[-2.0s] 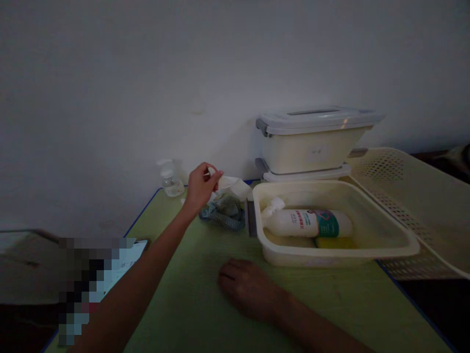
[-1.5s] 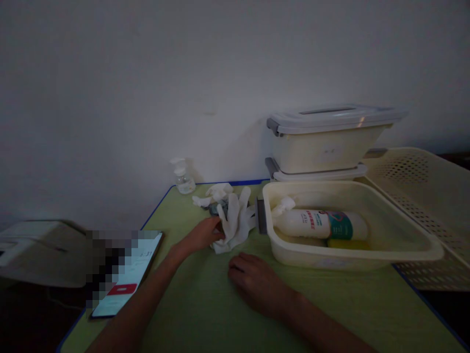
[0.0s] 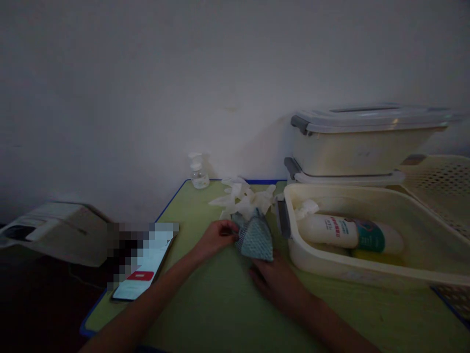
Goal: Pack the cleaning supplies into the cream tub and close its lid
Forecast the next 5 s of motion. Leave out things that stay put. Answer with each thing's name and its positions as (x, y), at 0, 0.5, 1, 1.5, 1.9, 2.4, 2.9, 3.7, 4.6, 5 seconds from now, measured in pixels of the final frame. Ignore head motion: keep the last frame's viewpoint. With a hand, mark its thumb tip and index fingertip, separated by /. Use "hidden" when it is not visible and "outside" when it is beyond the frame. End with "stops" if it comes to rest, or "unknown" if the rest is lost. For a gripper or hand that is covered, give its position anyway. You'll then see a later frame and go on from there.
blue-green cleaning cloth: (255, 236) (249, 205) (241, 196) (251, 248) (243, 266) (237, 267) (237, 250) (237, 253) (215, 243) (217, 227)
white disposable glove: (248, 201) (246, 196) (242, 193) stops
left hand: (239, 233)/(238, 230) (243, 204)/(241, 198) (235, 191)/(232, 186) (244, 256)/(250, 240) (237, 264)/(245, 259) (239, 253)/(243, 247) (223, 225)/(221, 207) (219, 217)/(216, 219) (161, 193)/(162, 196) (172, 176)/(169, 176)
right hand: (253, 270)/(243, 257) (253, 267)/(244, 258) (252, 270)/(245, 256) (258, 257)/(250, 251) (254, 274)/(240, 250) (261, 277)/(249, 265) (257, 264)/(255, 249) (271, 265)/(259, 266) (286, 247)/(289, 234) (274, 200)/(272, 202)

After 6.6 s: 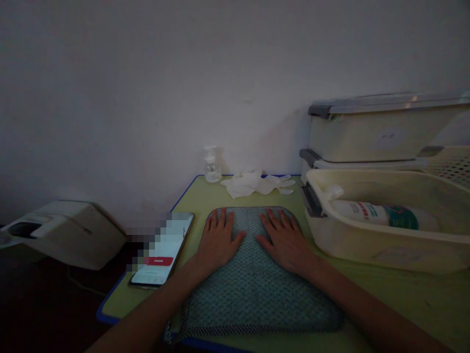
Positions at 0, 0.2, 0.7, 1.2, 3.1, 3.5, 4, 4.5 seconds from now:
blue-green cleaning cloth: (257, 273) (255, 271) (254, 265) (259, 274) (271, 318) (261, 301) (257, 295) (258, 291)
left hand: (243, 231)/(231, 213) (244, 233)/(232, 213) (254, 261)/(245, 230) (234, 320)/(252, 282) (191, 288)/(187, 302) (206, 265)/(204, 272) (207, 257)/(209, 255) (233, 273)/(241, 255)
right hand: (257, 236)/(261, 215) (257, 237)/(261, 216) (252, 269)/(249, 235) (300, 338)/(278, 278) (349, 299)/(335, 288) (303, 260)/(304, 266) (300, 254)/(301, 259) (296, 281)/(272, 257)

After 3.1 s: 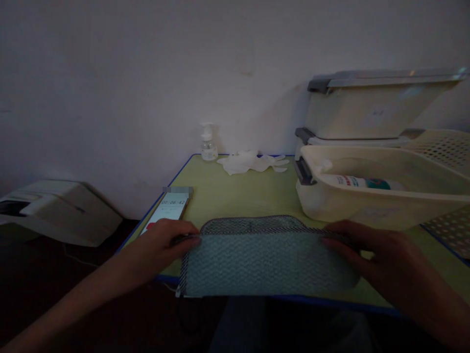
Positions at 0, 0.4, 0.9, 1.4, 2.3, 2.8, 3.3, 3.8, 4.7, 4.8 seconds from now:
blue-green cleaning cloth: (264, 258) (256, 253) (252, 250) (254, 242) (253, 247) (257, 246) (258, 248) (263, 246) (260, 234) (260, 235)
left hand: (195, 240)/(192, 252) (207, 227)/(205, 233) (207, 222)/(209, 220) (233, 229)/(239, 216) (238, 269)/(237, 226) (235, 268)/(234, 227) (233, 266)/(234, 228) (235, 266)/(233, 228) (238, 253)/(241, 225) (239, 253)/(242, 225)
right hand: (329, 238)/(318, 237) (293, 222)/(294, 227) (291, 218)/(291, 223) (286, 234)/(267, 217) (263, 257)/(266, 222) (291, 260)/(290, 222) (342, 277)/(318, 270) (335, 256)/(314, 249) (261, 254)/(250, 240) (257, 258)/(245, 246)

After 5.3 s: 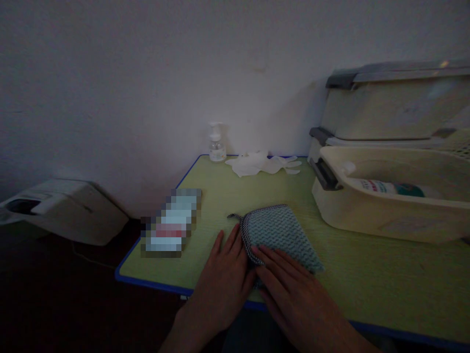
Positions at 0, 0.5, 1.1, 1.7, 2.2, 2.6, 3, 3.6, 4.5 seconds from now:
left hand: (252, 265)/(259, 235) (248, 268)/(248, 222) (251, 280)/(249, 222) (253, 283)/(255, 231) (260, 287)/(254, 249) (260, 268)/(254, 240) (299, 261)/(285, 221) (298, 272)/(290, 228) (300, 271)/(295, 226)
right hand: (267, 281)/(252, 269) (266, 286)/(254, 276) (267, 291)/(256, 279) (268, 292)/(260, 288) (265, 305)/(258, 290) (335, 307)/(313, 302) (323, 318)/(307, 282) (325, 305)/(319, 284) (270, 256)/(270, 215)

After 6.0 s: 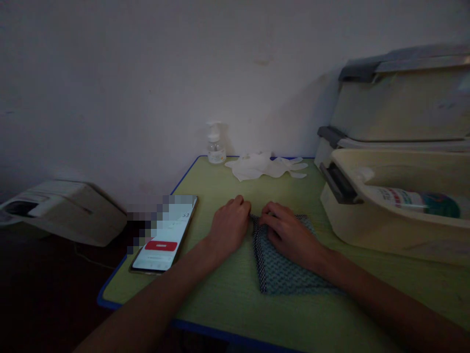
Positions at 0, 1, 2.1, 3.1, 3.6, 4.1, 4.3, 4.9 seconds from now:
blue-green cleaning cloth: (290, 257) (292, 257) (292, 257) (293, 253) (289, 262) (283, 233) (284, 233) (287, 239)
left hand: (242, 212)/(248, 216) (257, 217)/(264, 217) (256, 216)/(265, 210) (256, 227)/(272, 230) (261, 287)/(264, 267) (280, 265)/(276, 240) (279, 266)/(277, 236) (261, 246)/(269, 249)
right hand: (270, 225)/(258, 227) (275, 231)/(266, 238) (268, 230)/(264, 231) (274, 309)/(269, 265) (329, 286)/(298, 281) (313, 250)/(294, 238) (314, 250)/(293, 237) (330, 259)/(295, 248)

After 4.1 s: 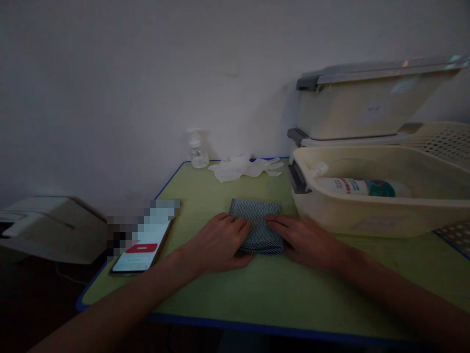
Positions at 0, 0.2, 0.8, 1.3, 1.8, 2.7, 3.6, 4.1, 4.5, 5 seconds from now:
blue-green cleaning cloth: (256, 226) (257, 226) (258, 230) (262, 235) (262, 239) (262, 239) (259, 242) (260, 242) (260, 241) (259, 231)
left hand: (252, 254)/(249, 232) (251, 255)/(251, 229) (236, 239)/(243, 241) (237, 240)/(241, 245) (242, 233)/(243, 239) (242, 225)/(246, 232) (250, 251)/(261, 230) (247, 263)/(261, 229) (244, 256)/(258, 228) (235, 226)/(241, 227)
right hand: (282, 238)/(266, 230) (282, 238)/(265, 229) (293, 243)/(263, 237) (288, 245)/(274, 234) (275, 230)/(272, 229) (274, 222)/(269, 228) (265, 256)/(255, 225) (272, 258)/(258, 227) (277, 239)/(259, 226) (283, 231)/(268, 226)

